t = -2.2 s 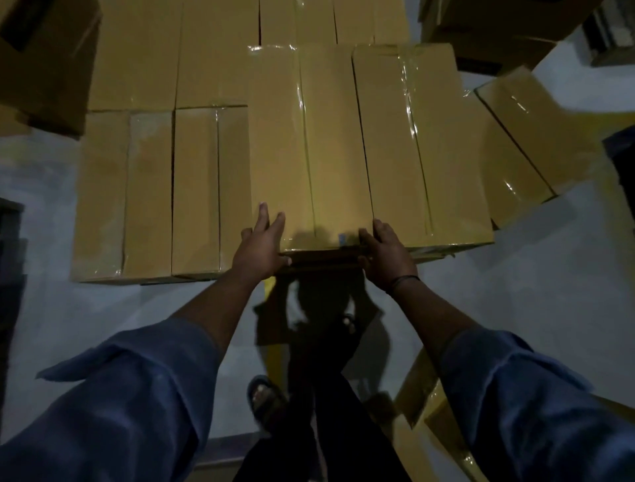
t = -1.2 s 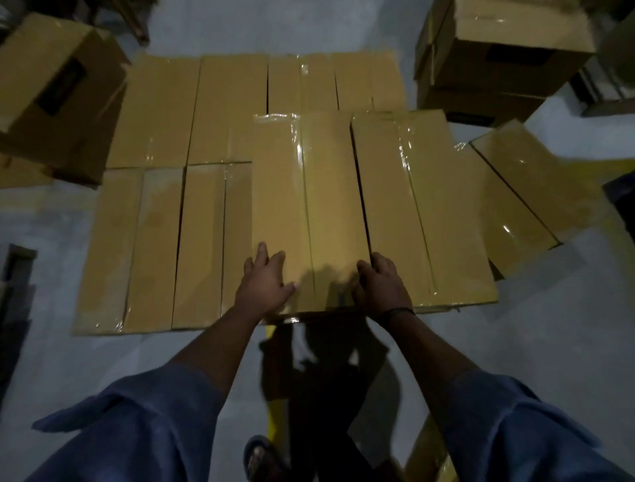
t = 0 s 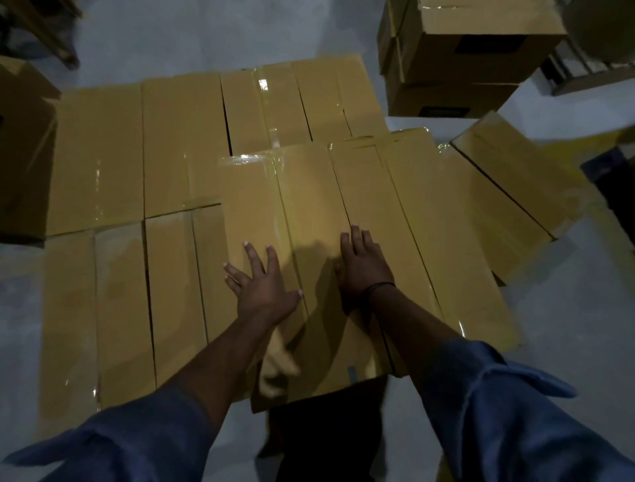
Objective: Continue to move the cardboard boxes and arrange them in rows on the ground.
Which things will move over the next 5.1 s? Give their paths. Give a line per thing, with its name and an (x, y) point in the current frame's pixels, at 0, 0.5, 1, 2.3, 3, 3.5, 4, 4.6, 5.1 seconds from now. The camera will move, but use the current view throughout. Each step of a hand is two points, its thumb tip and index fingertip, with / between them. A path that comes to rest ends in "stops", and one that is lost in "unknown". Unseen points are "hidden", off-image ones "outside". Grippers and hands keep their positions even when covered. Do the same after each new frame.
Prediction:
taped cardboard box with a small blue mark: (296, 265) (323, 246) stops
cardboard box with clear tape and a torn pale patch: hidden outside outside outside outside outside outside (361, 479) outside
left hand: (303, 289)/(271, 245) (336, 323)/(331, 280) (353, 361)/(353, 315) outside outside outside outside outside/(309, 320) outside
right hand: (338, 263)/(346, 230) (349, 298)/(361, 269) (371, 359)/(391, 324) outside outside outside outside (406, 476)/(493, 387) outside/(73, 391)

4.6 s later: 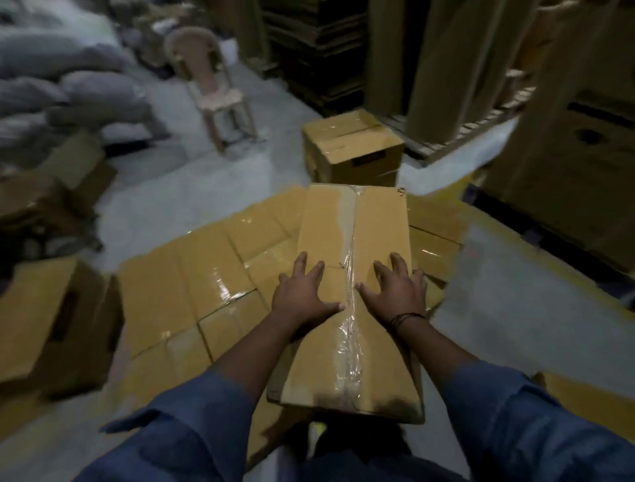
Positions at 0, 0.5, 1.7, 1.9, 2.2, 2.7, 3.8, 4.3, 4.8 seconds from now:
cardboard box with clear tape and a torn pale patch: (350, 293) (249, 355) (230, 355) (234, 347) stops
left hand: (348, 306)/(322, 259) (245, 375)/(199, 343) (229, 375)/(199, 355) (234, 369)/(207, 348) (237, 369)/(213, 349) (239, 372)/(218, 351) (259, 441)/(249, 402) (260, 449)/(249, 402) (258, 443)/(233, 400)
right hand: (358, 283)/(376, 263) (249, 345)/(260, 317) (237, 350)/(240, 331) (243, 345)/(245, 327) (248, 348)/(248, 331) (259, 352)/(259, 340) (312, 391)/(298, 374) (308, 393)/(298, 377) (292, 380)/(295, 369)

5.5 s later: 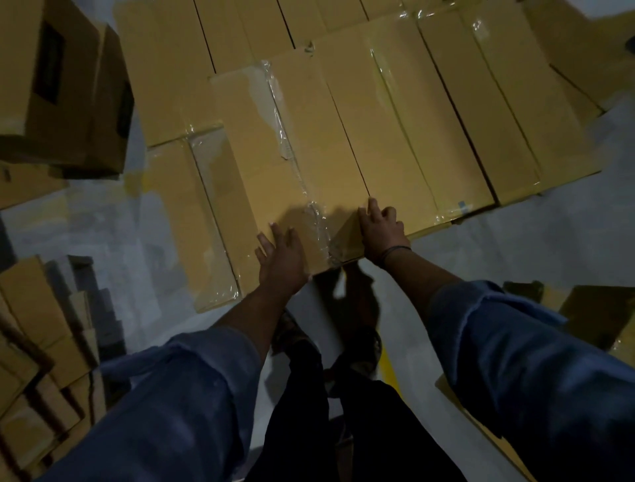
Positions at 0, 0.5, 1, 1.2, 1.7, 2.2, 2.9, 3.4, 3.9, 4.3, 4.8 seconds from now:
cardboard box with yellowish tape and scuffed end: (600, 318) (600, 318) (600, 318) (600, 318) (600, 318) (600, 318) outside outside outside outside outside
left hand: (312, 276)/(290, 228) (330, 260)/(316, 213) (414, 269)/(413, 213) (488, 269)/(490, 211) outside outside outside outside outside outside outside
right hand: (370, 243)/(365, 210) (379, 251)/(376, 211) (453, 260)/(475, 222) (521, 275)/(545, 243) outside outside outside outside outside outside outside

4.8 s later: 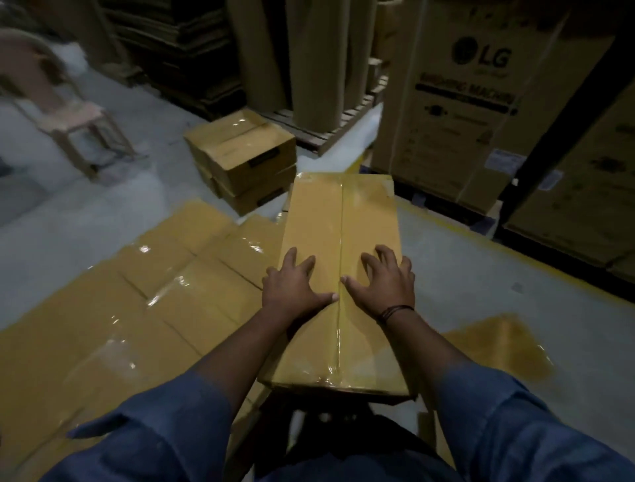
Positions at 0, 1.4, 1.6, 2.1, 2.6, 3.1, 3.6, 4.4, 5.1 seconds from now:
cardboard box with yellowish tape and scuffed end: (340, 278) outside outside outside (112, 476) (123, 462) (108, 464) (95, 453) (101, 445)
left hand: (339, 297)/(312, 256) outside outside outside outside outside outside outside outside
right hand: (345, 277)/(363, 258) outside outside outside outside outside outside outside outside

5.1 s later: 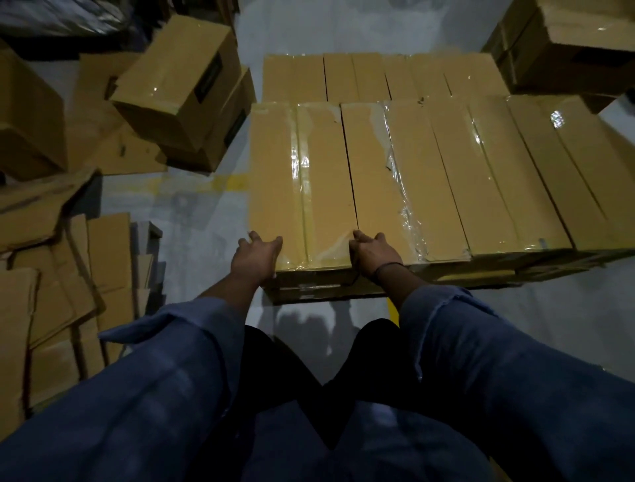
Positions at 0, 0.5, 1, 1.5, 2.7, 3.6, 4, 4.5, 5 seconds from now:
cardboard box with yellowish tape and scuffed end: (302, 184) (300, 189) (322, 191) stops
taped cardboard box with a black side label: (177, 75) (177, 75) (177, 75) (177, 75) (177, 75) (177, 75) (179, 74) (192, 60) (223, 56)
left hand: (273, 277)/(276, 240) (301, 255)/(300, 219) (266, 201)/(256, 175) (152, 123)/(155, 104) outside (128, 5)/(132, 3) (158, 48)/(159, 37) (177, 32)/(176, 17) (214, 25)/(212, 21)
right hand: (362, 261)/(356, 249) (366, 250)/(361, 229) (319, 187)/(320, 162) (210, 134)/(221, 117) outside (157, 24)/(175, 21) (182, 56)/(197, 52) (188, 39)/(208, 35) (211, 23)/(228, 32)

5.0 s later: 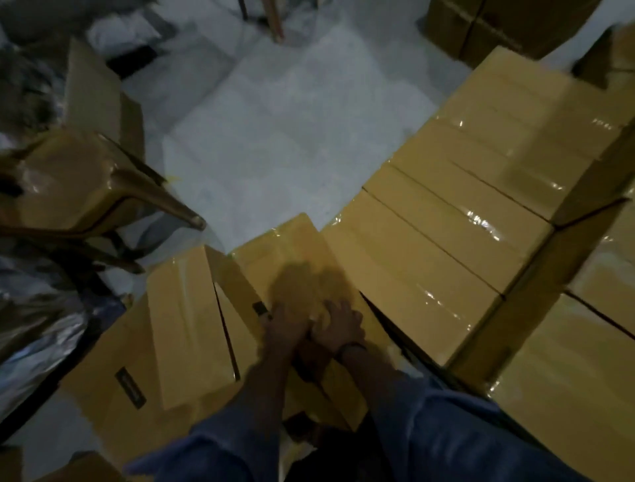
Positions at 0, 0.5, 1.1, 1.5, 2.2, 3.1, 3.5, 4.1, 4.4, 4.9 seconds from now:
taped cardboard box with a black side label: (313, 313) (302, 331) (289, 316) (391, 253) (459, 190) (452, 159) (438, 185) (397, 235) (397, 259) (396, 247)
left hand: (314, 316)/(285, 301) (308, 342)/(282, 322) (294, 325)/(257, 295) (405, 259)/(363, 198) (473, 182)/(459, 117) (457, 133)/(505, 91) (436, 147)/(504, 132) (395, 202)/(454, 215) (394, 224)/(432, 240) (334, 181)/(373, 192)
right hand: (311, 319)/(321, 300) (319, 314)/(325, 284) (306, 302)/(315, 265) (418, 245)/(454, 200) (492, 173)/(552, 151) (479, 139)/(544, 164) (452, 164)/(494, 210) (403, 221)/(412, 272) (387, 248)/(397, 288) (330, 194)/(345, 233)

